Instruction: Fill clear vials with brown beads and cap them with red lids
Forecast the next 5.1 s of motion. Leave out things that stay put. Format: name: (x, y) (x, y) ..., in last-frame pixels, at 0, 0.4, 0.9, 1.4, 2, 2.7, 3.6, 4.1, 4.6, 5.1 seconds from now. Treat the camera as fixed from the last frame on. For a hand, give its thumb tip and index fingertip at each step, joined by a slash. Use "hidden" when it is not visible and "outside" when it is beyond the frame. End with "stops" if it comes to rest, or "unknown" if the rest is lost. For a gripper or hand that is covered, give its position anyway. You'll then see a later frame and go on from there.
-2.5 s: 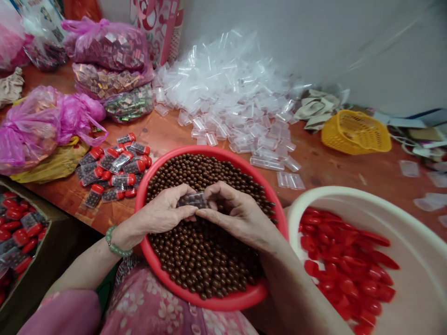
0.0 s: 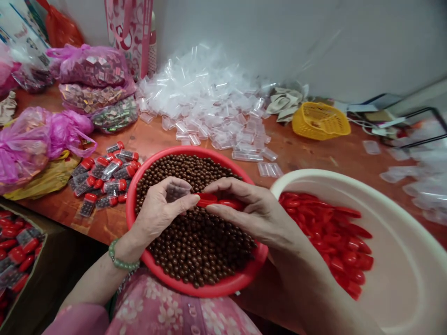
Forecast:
clear plastic vial: (177, 193) (188, 198) (185, 198) (193, 206) (195, 211) (188, 206) (187, 215) (162, 200) (112, 164) hidden
red vial lid: (207, 199) (210, 204) (207, 193) (208, 192) (202, 200) (196, 198) (190, 200) hidden hidden hidden
left hand: (203, 198)/(191, 191) (214, 204)/(204, 203) (208, 203)/(201, 198) (210, 215)/(209, 208) (213, 220)/(202, 223) (215, 215)/(205, 223) (189, 178)/(205, 208) (164, 186)/(173, 202) (119, 167)/(118, 165) (128, 170)/(128, 167)
right hand: (206, 206)/(203, 196) (207, 194)/(214, 177) (203, 197)/(199, 177) (211, 197)/(208, 179) (206, 203)/(193, 193) (183, 231)/(189, 186) (183, 221)/(184, 186) (173, 212)/(152, 192) (241, 148)/(241, 147) (229, 147)/(234, 145)

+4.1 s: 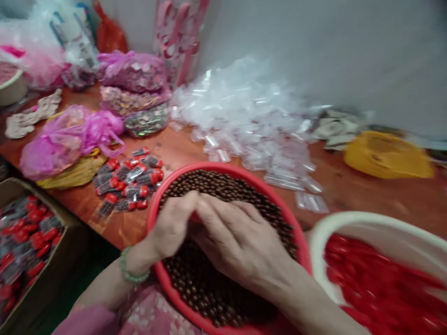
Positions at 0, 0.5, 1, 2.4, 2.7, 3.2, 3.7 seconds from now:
clear plastic vial: (196, 218) (139, 166) hidden hidden hidden hidden hidden
clear plastic vial: hidden hidden (286, 168) hidden (222, 214) (219, 212) (229, 210)
left hand: (200, 204)/(206, 222) (146, 171)/(144, 168) (157, 176)/(156, 173) (207, 209)/(228, 213) (210, 208)/(215, 214) (218, 215)/(217, 215) (230, 221)/(239, 216)
right hand: (203, 232)/(188, 209) (280, 171)/(280, 170) (267, 169)/(272, 167) (219, 213)/(246, 228) (238, 217)/(236, 225) (246, 210)/(228, 202) (275, 217)/(257, 209)

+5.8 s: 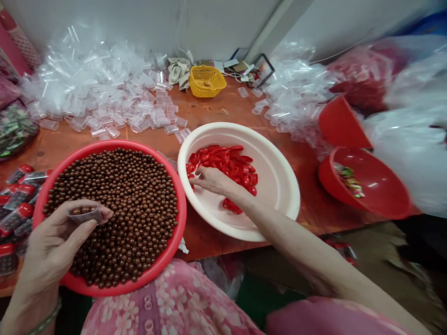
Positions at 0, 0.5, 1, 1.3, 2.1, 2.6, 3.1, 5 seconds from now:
clear plastic vial: (85, 216) (105, 215) (115, 212) (115, 221) (100, 236) (87, 238) (90, 242) (5, 213)
red vial lid: hidden (200, 178) (211, 159) (117, 207) (92, 232) (88, 227) (87, 226) (16, 204)
left hand: (97, 217)/(97, 206) (118, 217)/(117, 207) (129, 216)/(126, 206) (128, 225)/(126, 215) (107, 237)/(110, 238) (77, 232)/(103, 222) (85, 237)/(109, 221) (25, 206)/(7, 193)
right hand: (190, 180)/(194, 180) (195, 181)/(202, 179) (206, 166)/(201, 160) (124, 211)/(114, 205) (103, 244)/(85, 239) (103, 229)/(95, 211) (92, 263)/(75, 221) (135, 134)/(146, 131)

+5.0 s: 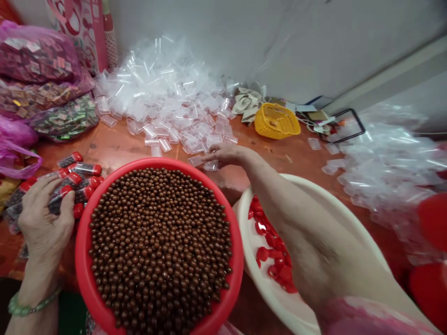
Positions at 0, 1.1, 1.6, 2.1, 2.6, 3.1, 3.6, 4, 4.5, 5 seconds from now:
clear plastic vial: hidden (136, 242) (135, 244) (140, 239) (145, 235) (149, 231) (143, 238) (137, 245) (133, 246) (126, 249)
clear plastic vial: hidden (152, 230) (154, 252) (192, 215) (182, 218) (171, 222) (166, 218) (167, 222) (155, 240) (156, 239)
left hand: (73, 194)/(63, 177) (150, 260)/(147, 229) (150, 262)/(139, 217) (124, 235)/(134, 223) (145, 231)/(151, 235) (156, 248)/(155, 225) (152, 260)/(150, 237) (144, 266)/(145, 231) (137, 260)/(147, 223) (138, 267)/(151, 241)
right hand: (194, 151)/(206, 152) (150, 227)/(143, 225) (143, 283)/(141, 250) (198, 218)/(194, 219) (185, 227)/(173, 226) (165, 242)/(160, 220) (162, 234)/(160, 216) (163, 235)/(161, 219) (150, 257)/(140, 245) (132, 260)/(140, 252)

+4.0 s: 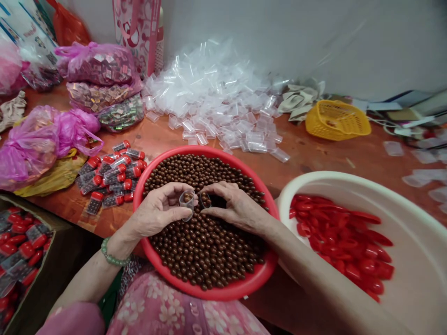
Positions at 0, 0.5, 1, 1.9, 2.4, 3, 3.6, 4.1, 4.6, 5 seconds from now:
clear plastic vial: (188, 201) (182, 205) (176, 206) (177, 199) (177, 199) (180, 210) (182, 217) (187, 222) (177, 211) (168, 208)
red vial lid: hidden hidden hidden hidden hidden (236, 218) (202, 214) (205, 222) (208, 217) (196, 213)
left hand: (195, 214)/(194, 194) (189, 211)/(193, 190) (189, 216)/(197, 203) (190, 215)/(192, 193) (190, 212)/(192, 190) (209, 221)/(200, 210) (209, 227)/(205, 226) (217, 236)/(212, 234) (206, 222)/(200, 215) (197, 214)/(194, 210)
right hand: (202, 209)/(200, 196) (200, 210)/(191, 201) (183, 212)/(189, 208) unknown

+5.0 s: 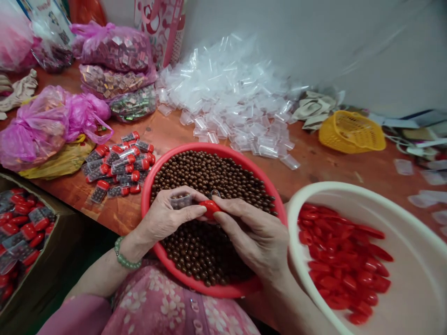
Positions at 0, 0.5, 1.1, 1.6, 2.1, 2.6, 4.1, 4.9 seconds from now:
clear plastic vial: (182, 201) (183, 200) (192, 212) (193, 210) (192, 209) (193, 212) (201, 217) (198, 210)
red vial lid: (210, 208) (215, 203) (199, 203) (196, 200) (196, 201) (195, 205) (205, 209) (200, 202)
left hand: (213, 209)/(208, 205) (216, 209)/(209, 206) (221, 228)/(198, 229) (225, 225)/(203, 229) (223, 229)/(201, 228) (213, 232)/(206, 229) (216, 234)/(220, 229) (213, 232)/(204, 228)
right hand: (214, 215)/(207, 203) (217, 210)/(215, 201) (201, 211)/(196, 204) (182, 239)/(191, 198) (188, 222)/(189, 192) (188, 227)/(188, 197) (205, 216)/(201, 210) (178, 241)/(193, 193)

